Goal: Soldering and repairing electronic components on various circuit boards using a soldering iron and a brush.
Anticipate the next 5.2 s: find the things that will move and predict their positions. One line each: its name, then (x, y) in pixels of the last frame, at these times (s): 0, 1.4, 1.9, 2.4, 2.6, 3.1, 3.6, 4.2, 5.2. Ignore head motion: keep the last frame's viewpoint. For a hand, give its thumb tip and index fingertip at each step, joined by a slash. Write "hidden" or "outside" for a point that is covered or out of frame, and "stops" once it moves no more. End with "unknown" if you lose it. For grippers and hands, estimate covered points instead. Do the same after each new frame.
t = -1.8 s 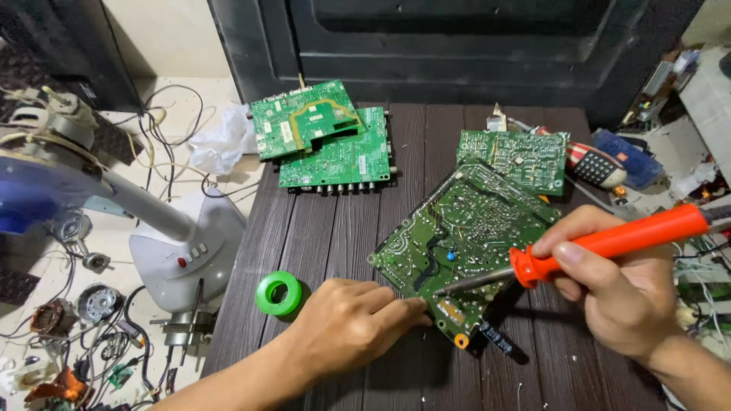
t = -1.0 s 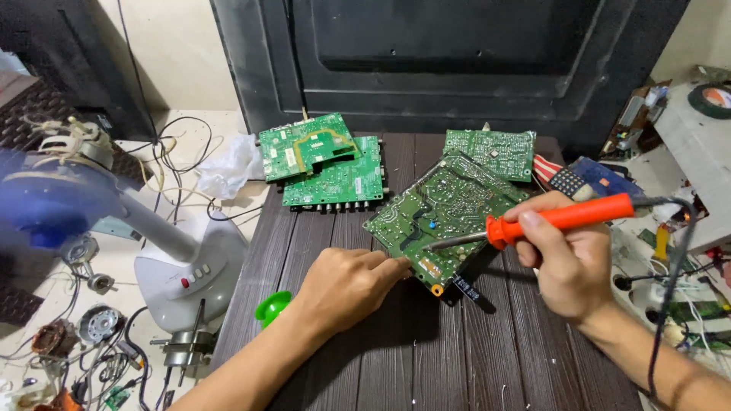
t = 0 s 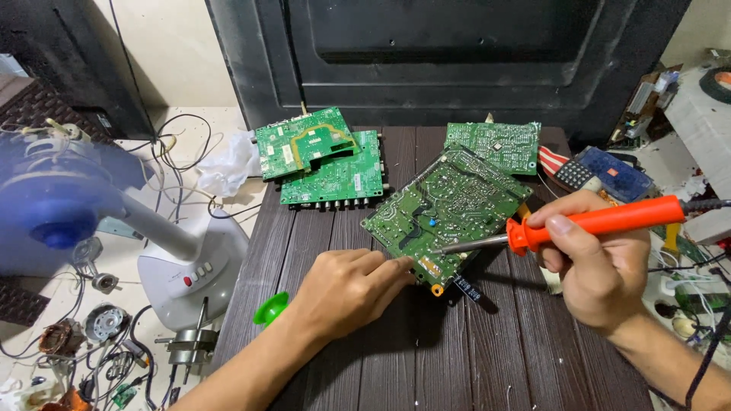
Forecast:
orange-handled soldering iron: (562, 228) (550, 238) (547, 226) (543, 225) (543, 226) (545, 228) (545, 236) stops
right hand: (556, 220)/(534, 226) (535, 231)/(520, 235) (534, 211)/(522, 222) (529, 210)/(521, 223) (528, 212)/(521, 226) (528, 217)/(522, 225) (527, 224)/(519, 232) (532, 226)/(523, 234) (536, 225)/(527, 231)

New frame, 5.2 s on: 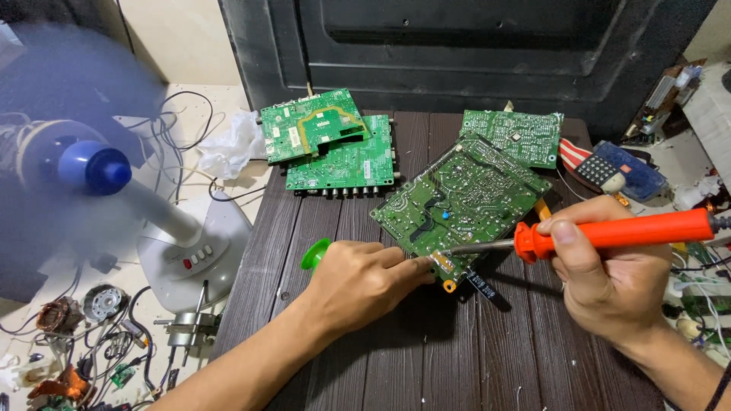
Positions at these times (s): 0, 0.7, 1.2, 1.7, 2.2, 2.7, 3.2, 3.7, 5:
orange-handled soldering iron: (576, 236) (576, 237) (575, 237) (574, 226) (575, 227) (598, 220) (649, 198) (643, 204) outside
large dark green circuit board: (459, 207) (459, 207) (459, 207) (459, 207) (458, 207) (459, 207) (460, 207) (460, 207) (472, 234)
left hand: (429, 275)/(425, 263) (429, 274)/(423, 264) (429, 275)/(419, 264) (431, 277)/(415, 266) (431, 275)/(417, 265) (432, 274)/(415, 267) (432, 276)/(416, 266) (432, 278)/(424, 256) (469, 328)/(458, 277)
right hand: (561, 224)/(549, 230) (561, 224)/(551, 232) (560, 223)/(550, 231) (556, 208)/(548, 223) (559, 207)/(549, 221) (592, 200)/(577, 211) (646, 196)/(649, 182) (633, 201)/(632, 190) (702, 267)/(696, 244)

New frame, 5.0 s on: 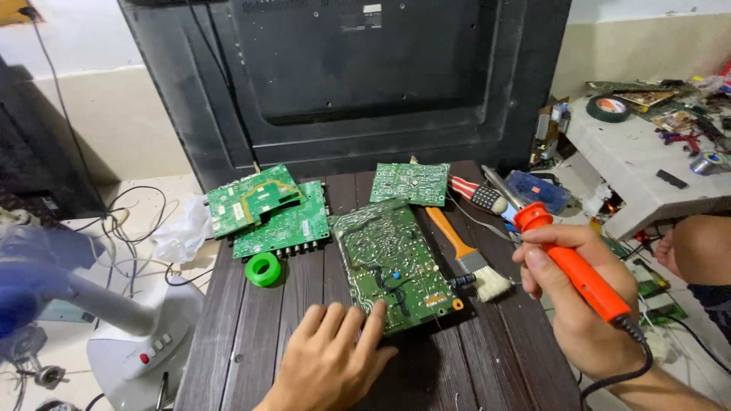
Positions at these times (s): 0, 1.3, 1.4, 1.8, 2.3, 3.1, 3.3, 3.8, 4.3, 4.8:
orange-handled soldering iron: (554, 248) (571, 254) (571, 251) (557, 242) (539, 241) (504, 267) (533, 271) (568, 277) (553, 277) (547, 280)
large dark green circuit board: (392, 265) (388, 289) (387, 288) (397, 295) stops
left hand: (400, 345)/(381, 302) (486, 381)/(493, 348) (486, 358)/(483, 345) (418, 328)/(431, 325) (412, 314)/(417, 308) (374, 296)/(379, 299) (372, 293)/(377, 294) (369, 293)/(372, 293) (362, 298)/(362, 301) (353, 303)/(353, 300)
right hand: (534, 254)/(529, 239) (556, 259)/(546, 254) (557, 258)/(548, 251) (545, 250)/(535, 241) (526, 250)/(514, 240) (483, 286)/(475, 272) (529, 278)/(512, 272) (565, 279)/(549, 275) (545, 283)/(534, 275) (539, 283)/(528, 275)

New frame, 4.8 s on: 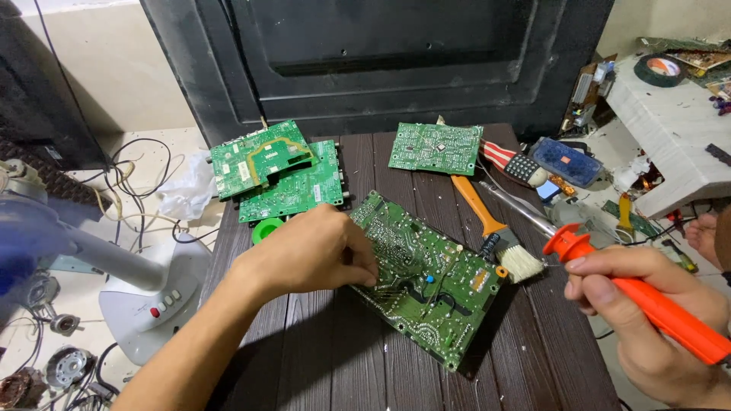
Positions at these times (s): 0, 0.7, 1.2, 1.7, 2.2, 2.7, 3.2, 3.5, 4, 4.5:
orange-handled soldering iron: (602, 272) (585, 272) (511, 305) (489, 313) (489, 313) (489, 313) (488, 311) (489, 311) (489, 312) (485, 317)
left hand: (370, 282)/(370, 278) (361, 277)/(372, 275) (362, 279)/(372, 277) (359, 274)/(369, 278) (356, 275)/(366, 279) (353, 272)/(368, 279) (361, 275)/(370, 279) (358, 275)/(370, 280) stops
right hand: (592, 275)/(577, 264) (575, 277)/(559, 266) (506, 319)/(490, 323) (481, 324)/(474, 336) (480, 326)/(475, 339) (480, 326)/(475, 337) (481, 325)/(474, 338) (483, 323)/(477, 336) (481, 324)/(476, 337) (474, 337)/(474, 347)

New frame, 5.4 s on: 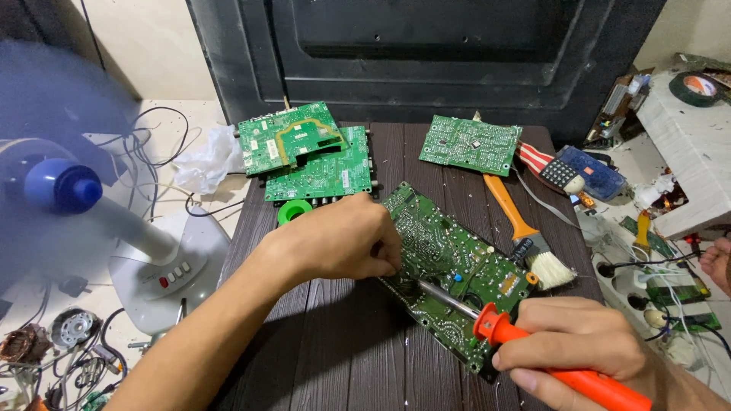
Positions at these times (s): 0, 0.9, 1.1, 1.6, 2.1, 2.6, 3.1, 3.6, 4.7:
orange-handled soldering iron: (528, 347) (525, 340) (526, 338) (528, 339) (525, 339) (526, 337) (529, 331) (537, 330) (540, 331)
right hand: (511, 369)/(496, 364) (509, 363)/(494, 353) (509, 359)/(494, 351) (514, 362)/(496, 355) (511, 361)/(495, 355) (511, 361)/(494, 353) (513, 353)/(496, 347) (523, 354)/(504, 346) (524, 357)/(505, 349)

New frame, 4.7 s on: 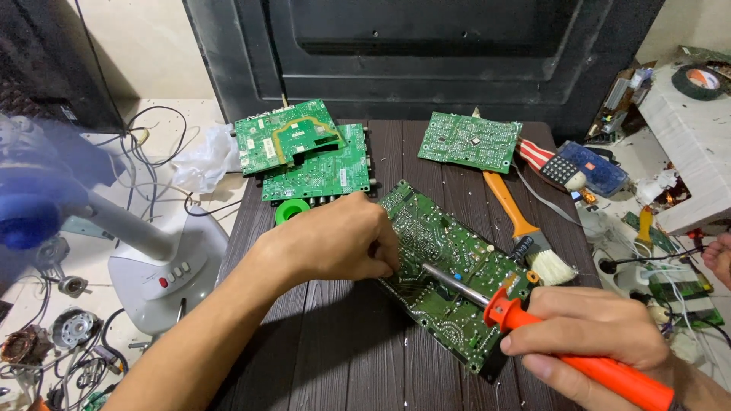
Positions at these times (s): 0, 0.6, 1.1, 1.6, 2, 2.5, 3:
orange-handled soldering iron: (540, 332) (523, 334) (531, 331) (542, 324) (571, 321) (530, 305) (531, 313)
right hand: (524, 358)/(505, 351) (513, 358)/(494, 350) (519, 357)/(501, 349) (527, 346)/(508, 333) (595, 364)/(544, 361) (522, 335)/(509, 336) (525, 345)/(510, 340)

